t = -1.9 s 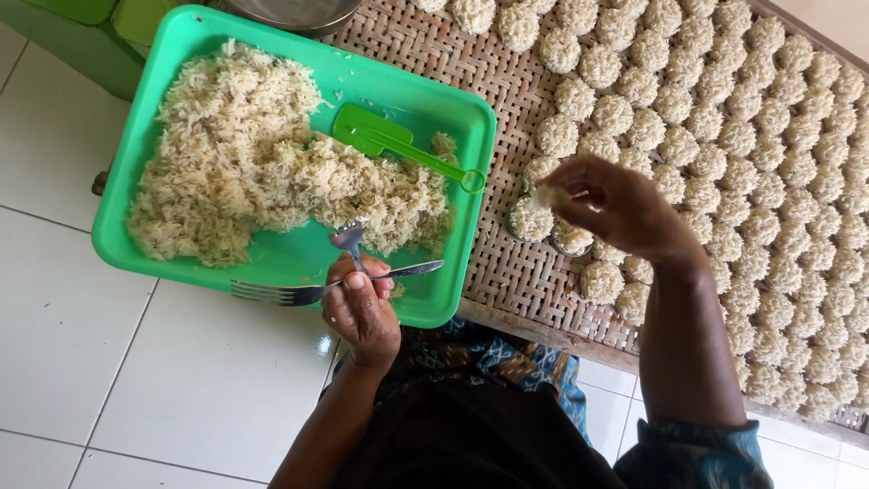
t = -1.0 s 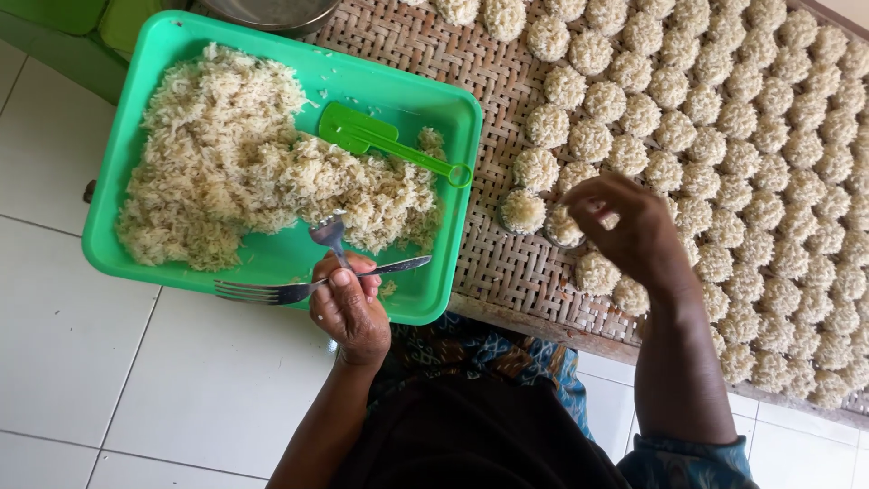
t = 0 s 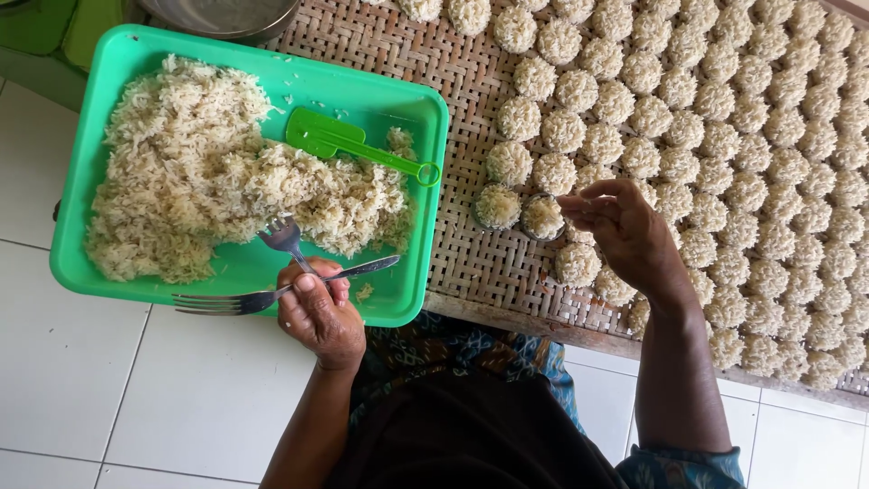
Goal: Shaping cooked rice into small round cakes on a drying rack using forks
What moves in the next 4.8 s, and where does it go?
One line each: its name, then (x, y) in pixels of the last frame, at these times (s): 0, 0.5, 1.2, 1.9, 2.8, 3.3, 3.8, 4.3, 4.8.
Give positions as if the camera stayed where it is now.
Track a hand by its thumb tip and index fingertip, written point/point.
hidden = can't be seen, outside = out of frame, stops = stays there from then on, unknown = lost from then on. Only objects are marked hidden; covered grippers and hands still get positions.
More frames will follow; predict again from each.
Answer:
metal fork: (285, 289) (284, 290) (281, 290) (447, 290) (651, 286) (652, 325) (649, 285) (631, 253) (652, 241)
metal fork: (300, 261) (299, 259) (296, 258) (498, 261) (533, 229) (531, 249) (598, 282) (586, 281) (548, 246)
left hand: (301, 274)/(330, 276) (299, 273)/(328, 277) (299, 274)/(326, 275) (488, 283)/(500, 294) (502, 259)/(516, 250) (495, 273)/(514, 251) (557, 302)/(582, 280) (566, 303)/(577, 275) (527, 269)/(543, 245)
right hand: (597, 221)/(584, 192) (570, 214)/(565, 204) (568, 215)/(559, 216) (528, 305)/(519, 282) (653, 250)/(649, 249) (672, 264)/(675, 240) (684, 258)/(690, 243) (661, 254)/(667, 237) (697, 260)/(695, 247)

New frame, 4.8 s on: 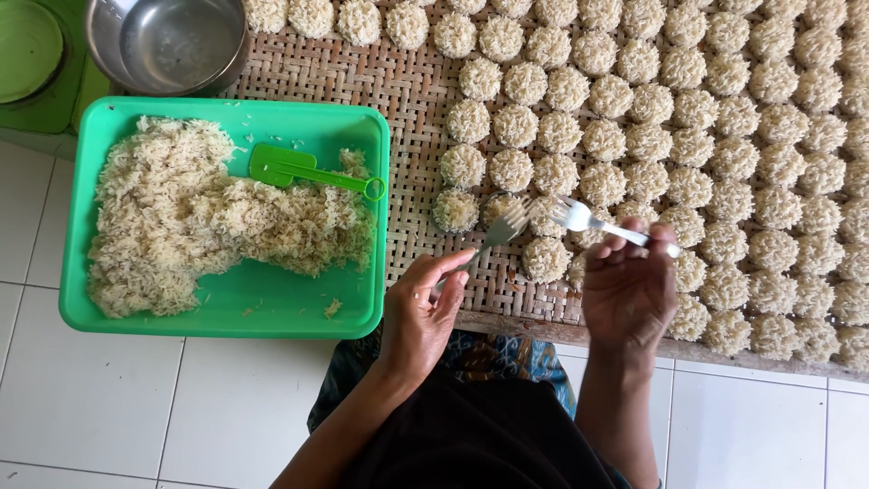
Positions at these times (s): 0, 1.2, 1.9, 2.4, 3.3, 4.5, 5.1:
metal fork: (614, 230) (569, 240) (592, 238) (581, 235) (577, 236) (566, 226) (560, 232)
metal fork: (481, 250) (463, 243) (467, 238) (469, 235) (454, 240) (462, 228) (451, 235)
left hand: (464, 275)/(474, 249) (445, 263)/(457, 244) (452, 259)/(463, 244) (452, 254)/(463, 238) (436, 260)/(446, 242) (443, 245)/(452, 230) (433, 257)/(442, 241)
right hand: (665, 244)/(660, 230) (595, 241)/(594, 243) (619, 240)/(617, 242) (611, 237)/(606, 237) (605, 236)/(599, 240) (594, 234)/(583, 233) (584, 233)/(578, 237)

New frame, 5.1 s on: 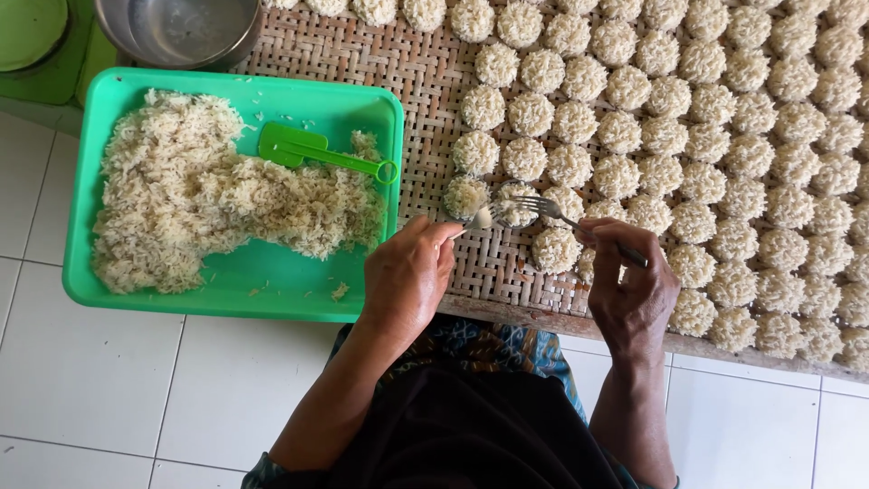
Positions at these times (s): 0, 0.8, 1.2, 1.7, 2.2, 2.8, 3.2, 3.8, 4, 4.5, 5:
metal fork: (578, 227) (581, 245) (589, 231) (574, 225) (557, 229) (569, 230) (557, 231) (546, 203) (542, 211) (540, 212) (562, 213)
metal fork: (464, 227) (485, 240) (486, 240) (461, 229) (463, 229) (468, 233) (467, 233) (442, 232) (435, 232) (433, 231) (464, 231)
left hand: (445, 248)/(455, 233) (460, 255)/(474, 242) (466, 257)/(479, 242) (446, 247)/(454, 231) (447, 246)/(457, 231) (452, 251)/(462, 234) (452, 248)/(461, 233) (422, 256)/(431, 236) (417, 254)/(426, 234) (414, 253)/(423, 234) (444, 247)/(456, 231)
right hand: (603, 229)/(596, 232) (611, 246)/(599, 247) (615, 235)/(606, 235) (598, 228)/(589, 232) (582, 238)/(570, 240) (590, 232)/(580, 236) (580, 233)/(570, 235) (570, 209)/(556, 210) (565, 214)/(551, 217) (565, 214)/(552, 217) (590, 216)/(576, 217)

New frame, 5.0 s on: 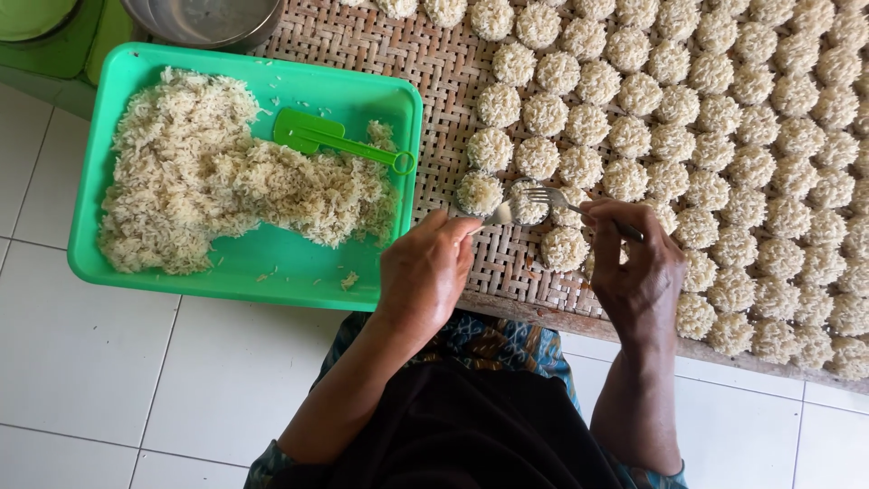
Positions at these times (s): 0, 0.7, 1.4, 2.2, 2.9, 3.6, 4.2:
metal fork: (581, 211) (580, 212) (575, 217) (603, 232) (609, 213) (564, 205) (566, 206)
metal fork: (481, 225) (491, 221) (482, 220) (488, 234) (463, 212) (436, 207) (438, 217)
left hand: (460, 240)/(472, 225) (472, 236)/(481, 222) (461, 238)/(471, 225) (466, 245)/(479, 233) (442, 231)/(453, 214) (413, 232)/(423, 212) (418, 239)/(427, 222)
right hand: (608, 215)/(595, 215) (608, 216)/(596, 220) (599, 225)/(586, 221) (630, 231)/(620, 235) (631, 216)/(618, 214) (587, 208)/(577, 204) (590, 206)/(586, 209)

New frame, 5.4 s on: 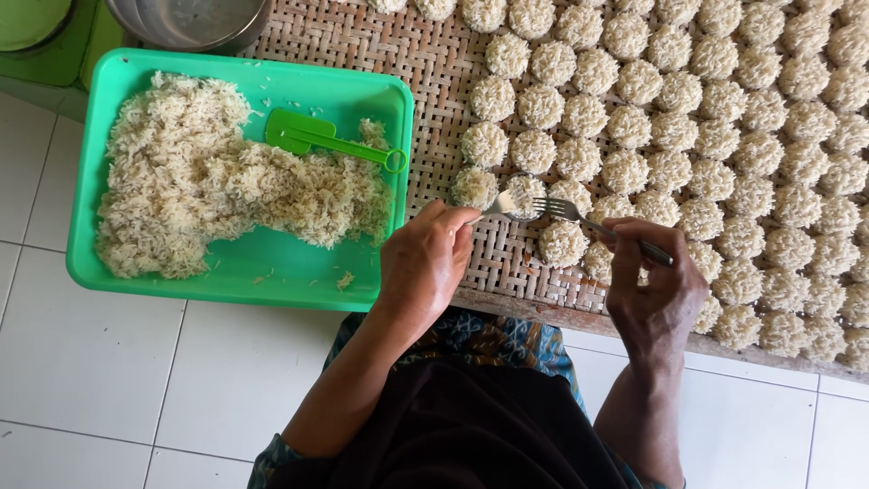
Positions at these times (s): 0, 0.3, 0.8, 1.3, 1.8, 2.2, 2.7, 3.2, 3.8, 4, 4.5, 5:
metal fork: (602, 230) (590, 227) (597, 220) (584, 228) (576, 218) (540, 216) (551, 217) (571, 203) (577, 201) (596, 215) (600, 224) (593, 222)
metal fork: (482, 215) (486, 226) (474, 221) (467, 224) (451, 214) (429, 217) (438, 222) (425, 201) (450, 202) (481, 213) (481, 216) (483, 220)
left hand: (462, 233)/(472, 219) (468, 243)/(477, 228) (458, 240)/(468, 225) (447, 243)/(457, 226) (431, 234)/(441, 217) (411, 240)/(420, 223) (419, 241)/(429, 223) (409, 222)/(418, 205) (430, 218)/(441, 203) (462, 227)/(467, 214) (461, 234)/(471, 218) (461, 237)/(473, 224)
right hand: (628, 230)/(619, 230) (613, 228)/(604, 232) (626, 222)/(618, 225) (609, 228)/(600, 233) (602, 224)/(588, 225) (565, 217)/(555, 221) (578, 218)/(567, 220) (595, 202)/(586, 203) (599, 200)/(591, 199) (616, 218)/(621, 216) (630, 223)/(622, 230) (617, 226)/(611, 231)

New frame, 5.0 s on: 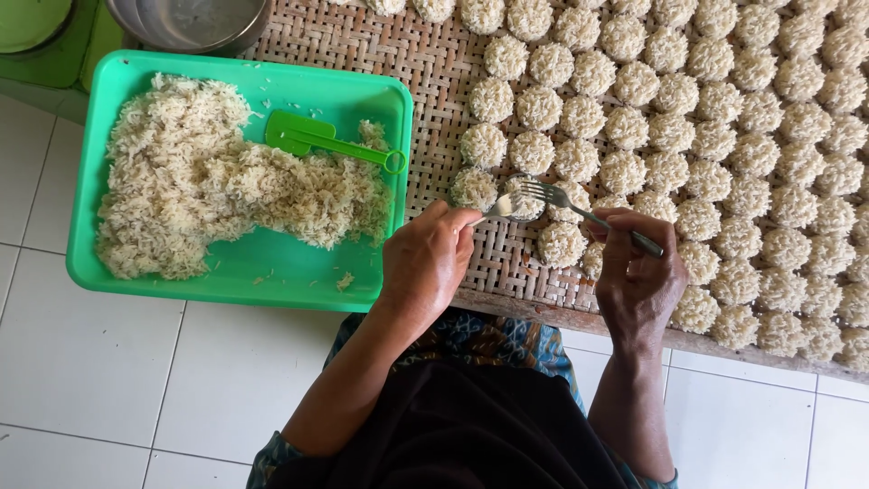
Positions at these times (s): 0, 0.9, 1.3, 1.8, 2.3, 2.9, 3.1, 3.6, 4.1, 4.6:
metal fork: (592, 217) (593, 234) (592, 227) (591, 231) (572, 206) (554, 210) (564, 217) (599, 226) (573, 227) (583, 227)
metal fork: (483, 216) (475, 229) (474, 226) (473, 221) (470, 213) (453, 213) (451, 213) (479, 219) (486, 232) (477, 229)
left hand: (462, 233)/(473, 220) (454, 245)/(466, 230) (454, 242)/(465, 227) (450, 238)/(461, 225) (444, 227)/(456, 214) (435, 235)/(444, 216) (434, 234)/(441, 215) (461, 236)/(465, 218) (465, 250)/(478, 236) (453, 247)/(468, 233)
right hand: (616, 221)/(610, 226) (622, 237)/(615, 237) (618, 227)/(610, 232) (620, 234)/(610, 239) (598, 211)/(585, 214) (575, 211)/(560, 211) (589, 220)/(577, 222) (620, 225)/(620, 229) (595, 230)/(583, 233) (606, 227)/(598, 234)

